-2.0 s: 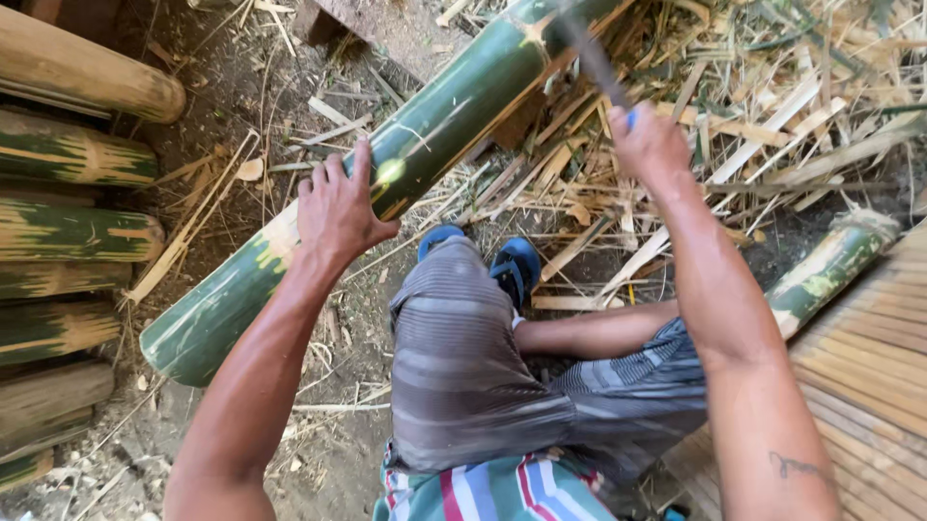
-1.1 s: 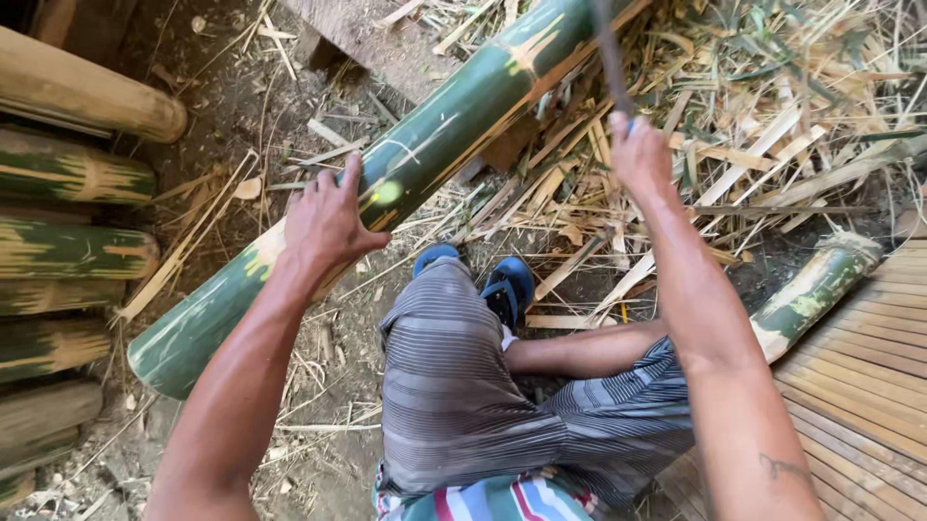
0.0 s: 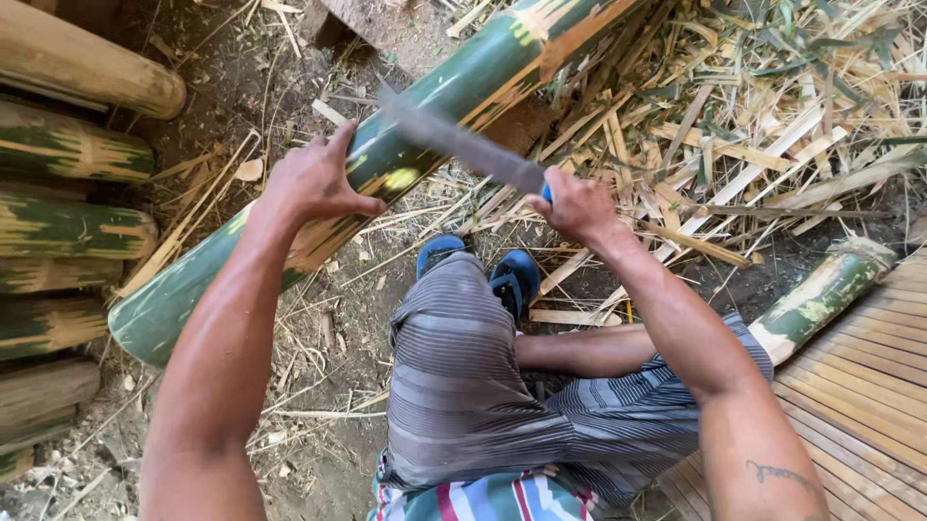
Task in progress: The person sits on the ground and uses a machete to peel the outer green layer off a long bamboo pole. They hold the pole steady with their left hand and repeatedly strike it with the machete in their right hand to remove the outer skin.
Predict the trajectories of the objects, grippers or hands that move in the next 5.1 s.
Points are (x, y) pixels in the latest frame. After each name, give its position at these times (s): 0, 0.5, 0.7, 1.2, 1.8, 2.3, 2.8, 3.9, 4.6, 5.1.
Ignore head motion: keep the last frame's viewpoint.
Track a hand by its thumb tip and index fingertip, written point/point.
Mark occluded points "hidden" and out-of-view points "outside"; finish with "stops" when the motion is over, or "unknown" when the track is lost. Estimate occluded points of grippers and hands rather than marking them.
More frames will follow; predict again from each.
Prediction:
long green bamboo pole: (398, 146) (412, 134) (410, 130) (434, 139) (414, 140) (406, 163) (404, 163) (407, 169) (412, 175) (412, 182)
machete with blue handle: (485, 156) (616, 71) (528, 108) (629, 104) (467, 191) (638, 83) (561, 102) (508, 149) (590, 90) (553, 127)
left hand: (381, 219)/(350, 124) (389, 203)/(358, 113) (390, 199)/(361, 107) (409, 217)/(387, 117) (357, 249)/(346, 144) (366, 250)/(348, 145) (368, 255)/(348, 152) (379, 263)/(358, 159) (389, 271)/(365, 168) (391, 268)/(369, 164)
right hand: (530, 196)/(554, 188) (613, 110)/(622, 130) (570, 152)/(588, 158) (617, 164)/(622, 184) (513, 235)/(542, 214) (610, 150)/(608, 168) (577, 151)/(590, 181) (548, 198)/(573, 205) (610, 148)/(619, 179) (578, 176)/(599, 195)

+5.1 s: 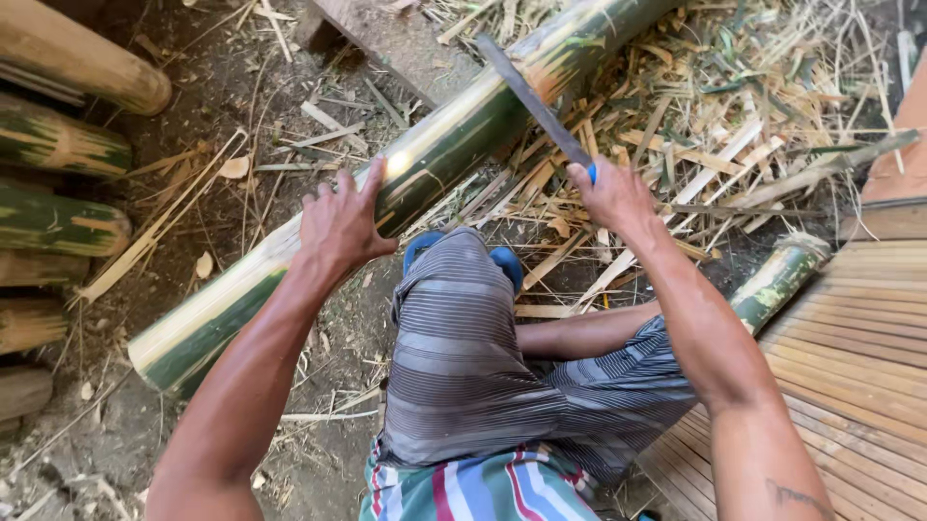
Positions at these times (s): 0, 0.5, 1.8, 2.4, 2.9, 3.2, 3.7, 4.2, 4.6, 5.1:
long green bamboo pole: (420, 166) (426, 162) (415, 150) (417, 162) (422, 163) (432, 165) (433, 166) (433, 158) (414, 117) (423, 136)
machete with blue handle: (547, 119) (591, 79) (562, 106) (560, 114) (544, 146) (585, 121) (579, 126) (580, 101) (606, 113) (539, 109)
left hand: (400, 250)/(379, 149) (401, 250)/(380, 151) (390, 232)/(372, 139) (396, 240)/(375, 145) (400, 236)/(379, 142) (411, 243)/(392, 155) (408, 242)/(390, 159) (404, 245)/(390, 156) (379, 183)/(382, 97) (408, 188)/(365, 116)
right hand: (571, 162)/(590, 181) (610, 131)/(621, 164) (574, 177)/(591, 191) (580, 175)/(590, 196) (577, 175)/(600, 186) (609, 172)/(618, 192) (606, 179)/(628, 193) (606, 150)/(627, 164) (625, 183)/(649, 168) (558, 166)/(580, 174)

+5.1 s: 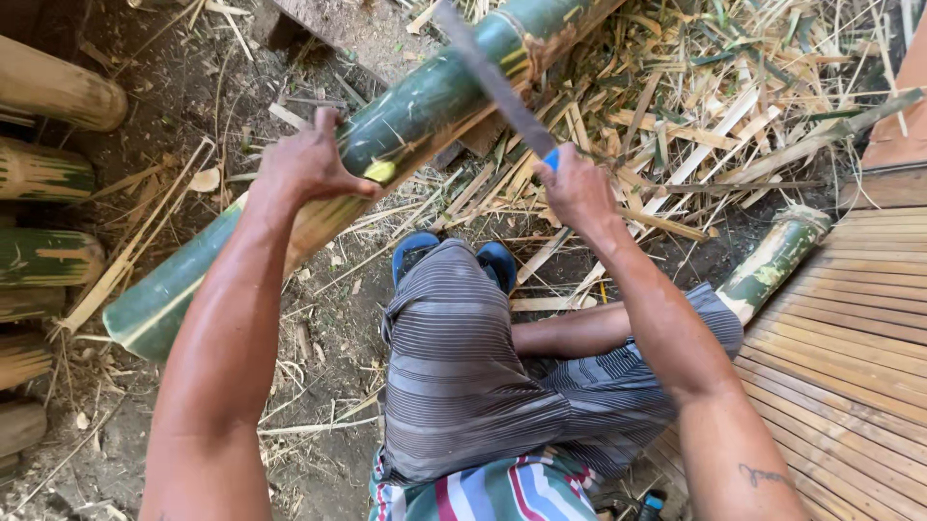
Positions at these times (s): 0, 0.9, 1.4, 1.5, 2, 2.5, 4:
long green bamboo pole: (391, 142) (396, 145) (386, 138) (398, 142) (419, 145) (414, 148) (381, 142)
machete with blue handle: (511, 104) (519, 99) (570, 82) (622, 66) (555, 83) (532, 99) (532, 85)
left hand: (378, 198)/(328, 123) (393, 211)/(347, 132) (385, 207)/(343, 127) (390, 208)/(347, 126) (406, 218)/(362, 129) (410, 220)/(368, 137) (361, 233)/(319, 134)
right hand: (535, 165)/(559, 170) (550, 149)/(566, 163) (586, 140)/(594, 152) (611, 110)/(613, 132) (585, 139)/(595, 153) (571, 155)/(589, 157) (554, 147)/(563, 163)

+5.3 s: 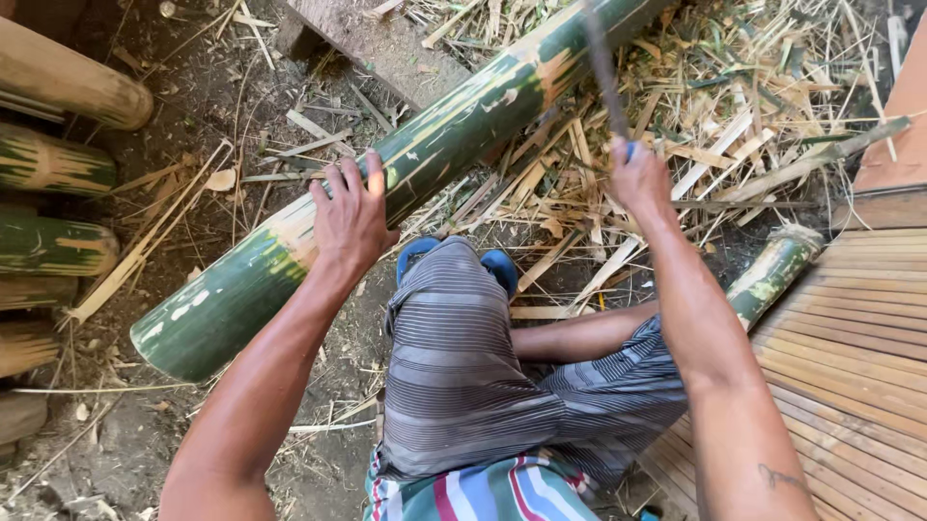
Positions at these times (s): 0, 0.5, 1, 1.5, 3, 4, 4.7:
long green bamboo pole: (420, 159) (423, 152) (426, 152) (440, 151) (361, 257) (361, 246) (353, 246)
machete with blue handle: (608, 87) (549, 97) (536, 135) (630, 74) (504, 126) (461, 183) (510, 90)
left hand: (400, 239)/(367, 150) (400, 233)/(375, 151) (399, 221)/(380, 151) (407, 231)/(385, 157) (404, 278)/(341, 217) (397, 272)/(339, 215) (389, 266)/(335, 207)
right hand: (621, 138)/(621, 163) (581, 163)/(591, 177) (591, 181)/(606, 193) (627, 134)/(635, 158) (532, 193)/(559, 186) (503, 214)/(535, 200) (543, 140)/(579, 138)

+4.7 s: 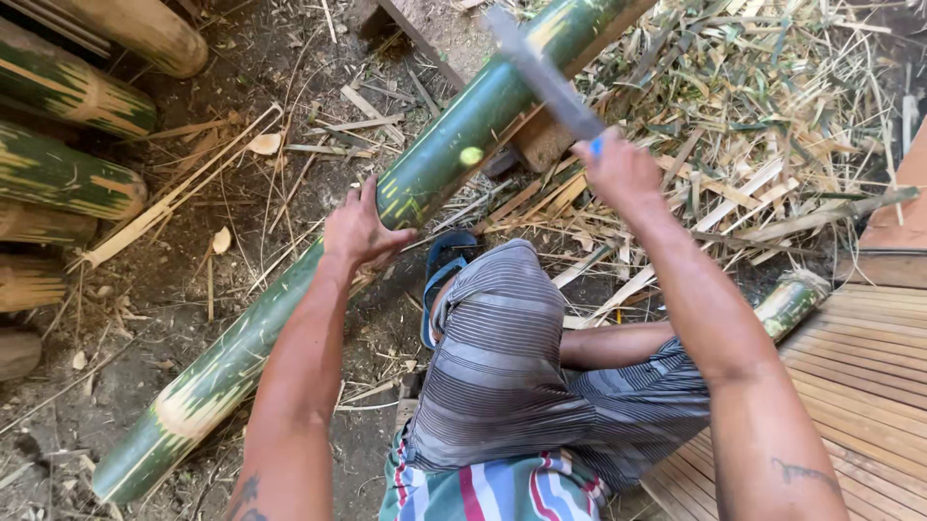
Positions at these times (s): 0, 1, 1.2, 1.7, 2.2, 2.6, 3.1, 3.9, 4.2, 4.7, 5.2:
long green bamboo pole: (382, 214) (385, 225) (375, 217) (371, 223) (368, 223) (358, 223) (353, 226) (336, 227) (344, 218) (352, 218) (340, 222)
machete with blue handle: (556, 93) (614, 89) (579, 86) (512, 118) (542, 86) (522, 103) (523, 91) (504, 97) (462, 113) (427, 187) (570, 69)
left hand: (415, 239)/(370, 175) (396, 236)/(371, 180) (411, 242)/(357, 179) (408, 237)/(356, 177) (405, 238)/(354, 180) (403, 233)/(353, 177) (398, 234)/(349, 174) (383, 242)/(322, 189) (384, 243)/(325, 190) (378, 238)/(320, 183) (376, 239)/(318, 183)
right hand: (580, 143)/(610, 148) (625, 151)/(651, 156) (595, 147)/(616, 155) (548, 159)/(573, 164) (561, 139)/(589, 145) (555, 153)/(575, 165) (544, 140)/(573, 138) (525, 135)/(552, 135) (497, 167)/(526, 162) (479, 212)/(500, 190) (578, 104)/(606, 108)

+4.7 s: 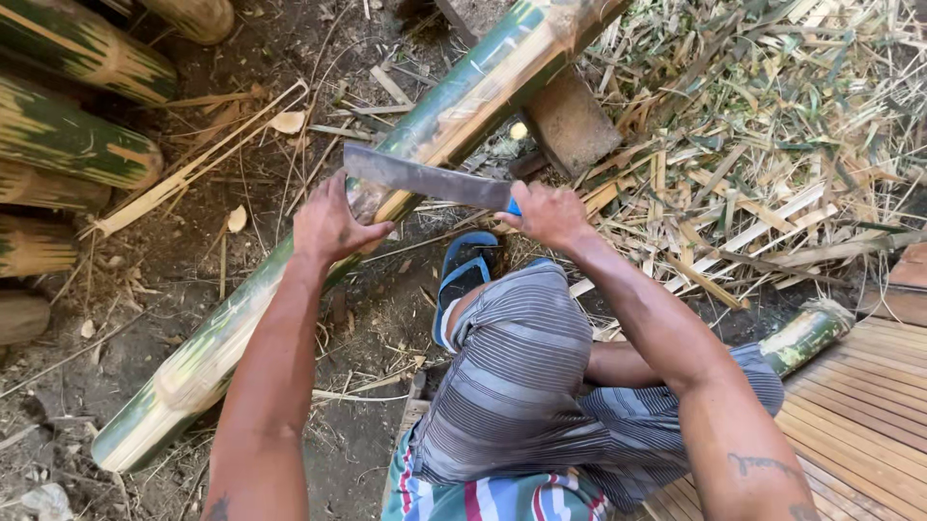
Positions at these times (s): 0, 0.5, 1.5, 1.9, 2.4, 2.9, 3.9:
long green bamboo pole: (368, 208) (355, 212) (375, 203) (377, 206) (380, 214) (405, 247) (391, 248)
machete with blue handle: (449, 184) (615, 75) (526, 142) (637, 48) (750, 54) (622, 139) (624, 119)
left hand: (393, 232)/(339, 168) (391, 233)/(336, 168) (396, 243)/(344, 177) (395, 243)/(341, 177) (402, 252)/(351, 190) (424, 280)/(391, 193) (418, 270)/(386, 195)
right hand: (501, 216)/(525, 196) (619, 113)/(648, 121) (572, 165)/(599, 163) (640, 103)/(661, 119) (728, 75)/(718, 101) (618, 218)/(650, 211) (631, 184)/(652, 191)

